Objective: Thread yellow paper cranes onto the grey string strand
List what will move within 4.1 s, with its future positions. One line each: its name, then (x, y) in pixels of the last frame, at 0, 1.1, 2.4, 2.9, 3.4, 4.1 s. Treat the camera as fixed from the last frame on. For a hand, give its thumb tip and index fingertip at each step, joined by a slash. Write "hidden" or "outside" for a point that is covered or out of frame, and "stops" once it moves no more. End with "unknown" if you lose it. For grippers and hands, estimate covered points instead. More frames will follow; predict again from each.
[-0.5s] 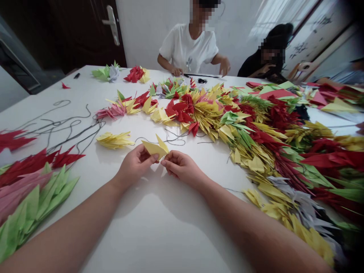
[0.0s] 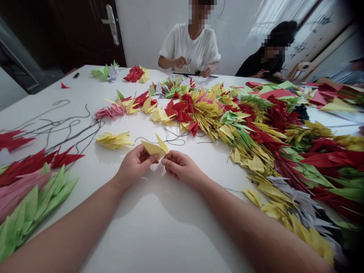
yellow paper crane: (156, 148) (157, 150) (157, 150) (156, 149) (152, 147) (148, 144)
left hand: (160, 155)/(156, 151) (160, 158)/(158, 152) (161, 157)/(158, 153) (160, 156)/(156, 154) (158, 153)/(150, 152) (153, 150)/(149, 149)
right hand: (161, 159)/(165, 165) (160, 161)/(163, 165) (161, 161)/(163, 164) (160, 161)/(164, 165) (160, 161)/(161, 163) (163, 159)/(155, 157)

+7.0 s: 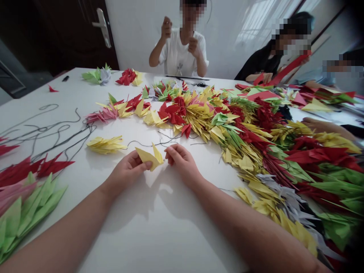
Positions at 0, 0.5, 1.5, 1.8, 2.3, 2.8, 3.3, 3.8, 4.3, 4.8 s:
yellow paper crane: (151, 157) (156, 163) (155, 165) (155, 165) (133, 143) (138, 146) (142, 147) (149, 154) (147, 152) (147, 151)
left hand: (154, 161)/(152, 155) (156, 167)/(156, 163) (153, 168)/(150, 167) (154, 168)/(147, 169) (135, 146)/(131, 149) (137, 147)/(133, 151) (142, 151)/(137, 156) (152, 159)/(148, 158) (152, 156)/(147, 154) (150, 156)/(146, 154)
right hand: (167, 147)/(165, 153) (166, 147)/(162, 151) (160, 164)/(155, 163) (161, 162)/(155, 164) (162, 152)/(161, 158) (155, 163)/(153, 168) (155, 163)/(153, 168) (153, 164)/(156, 167) (153, 171)/(152, 164) (152, 171)/(154, 171)

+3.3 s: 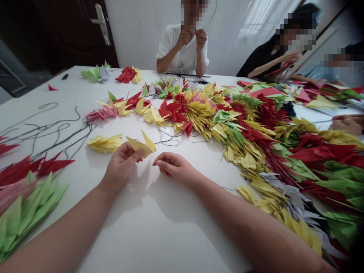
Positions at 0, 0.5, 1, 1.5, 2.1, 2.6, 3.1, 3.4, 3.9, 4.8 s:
yellow paper crane: (142, 146) (149, 152) (147, 150) (147, 150) (149, 152) (149, 152) (149, 151) (145, 147) (147, 149) (148, 151)
left hand: (143, 149)/(137, 154) (153, 158)/(149, 157) (152, 154)/(148, 152) (151, 155)/(147, 153) (155, 156)/(151, 153) (154, 156)/(150, 155) (154, 155)/(150, 156) (151, 151)/(146, 152) (154, 154)/(149, 155) (153, 154)/(150, 154)
right hand: (156, 162)/(154, 166) (154, 162)/(157, 165) (153, 170)/(152, 163) (153, 170)/(155, 170) (153, 168)/(154, 167) (154, 167)/(155, 166) (154, 164)/(155, 164) (154, 164)/(155, 162) (157, 159)/(164, 154) (160, 156)/(164, 155)

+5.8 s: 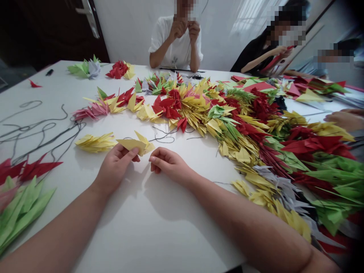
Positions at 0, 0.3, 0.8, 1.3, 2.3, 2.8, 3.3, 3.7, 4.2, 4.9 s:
yellow paper crane: (135, 145) (135, 144) (138, 146) (139, 147) (136, 145) (135, 145) (112, 137) (109, 136) (105, 136) (103, 136)
left hand: (138, 147)/(136, 148) (138, 147)/(137, 147) (142, 150)/(139, 150) (142, 149)/(139, 150) (139, 148)/(137, 149) (140, 148)/(136, 150) (119, 140)/(112, 145) (112, 140)/(111, 146) (108, 140)/(106, 148) (107, 141)/(105, 149)
right hand: (149, 158)/(151, 162) (151, 159)/(152, 162) (150, 162)/(150, 163) (151, 164)/(150, 164) (150, 163)/(150, 165) (150, 158)/(152, 160) (151, 160)/(152, 162) (155, 151)/(156, 153) (171, 141)/(170, 138) (175, 142)/(178, 144)

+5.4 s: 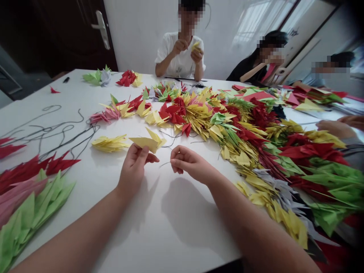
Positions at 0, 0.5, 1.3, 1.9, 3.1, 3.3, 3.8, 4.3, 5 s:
yellow paper crane: (147, 142) (152, 147) (139, 143) (147, 145) (135, 140) (137, 140) (133, 139) (139, 140) (154, 146)
grey string: (168, 159) (166, 153) (165, 152) (165, 155) (179, 147) (181, 146) (179, 153) (171, 153) (172, 150)
strung stack of yellow cranes: (109, 143) (109, 143) (109, 143) (109, 143) (111, 146) (113, 146) (111, 146) (121, 144) (121, 144)
left hand: (149, 145)/(149, 148) (151, 151)/(149, 156) (140, 145)/(137, 150) (147, 148)/(145, 152) (133, 142)/(133, 145) (135, 144)/(134, 147) (133, 142)/(131, 146) (137, 144)/(135, 148) (153, 152)/(148, 155)
right hand: (170, 161)/(173, 161) (160, 173)/(161, 172) (164, 162)/(162, 165) (158, 172)/(154, 173) (229, 131)/(235, 134) (233, 131)/(239, 134) (208, 130)/(211, 134) (182, 146)/(185, 148) (166, 158)/(167, 162)

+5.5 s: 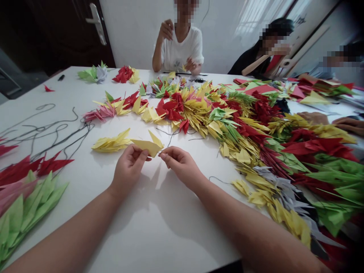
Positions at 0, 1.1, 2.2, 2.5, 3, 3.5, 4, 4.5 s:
right hand: (160, 155)/(160, 157) (160, 155)/(160, 157) (159, 152)/(160, 155) (161, 153)/(163, 157) (162, 154)/(164, 158) (162, 155)/(165, 159) stops

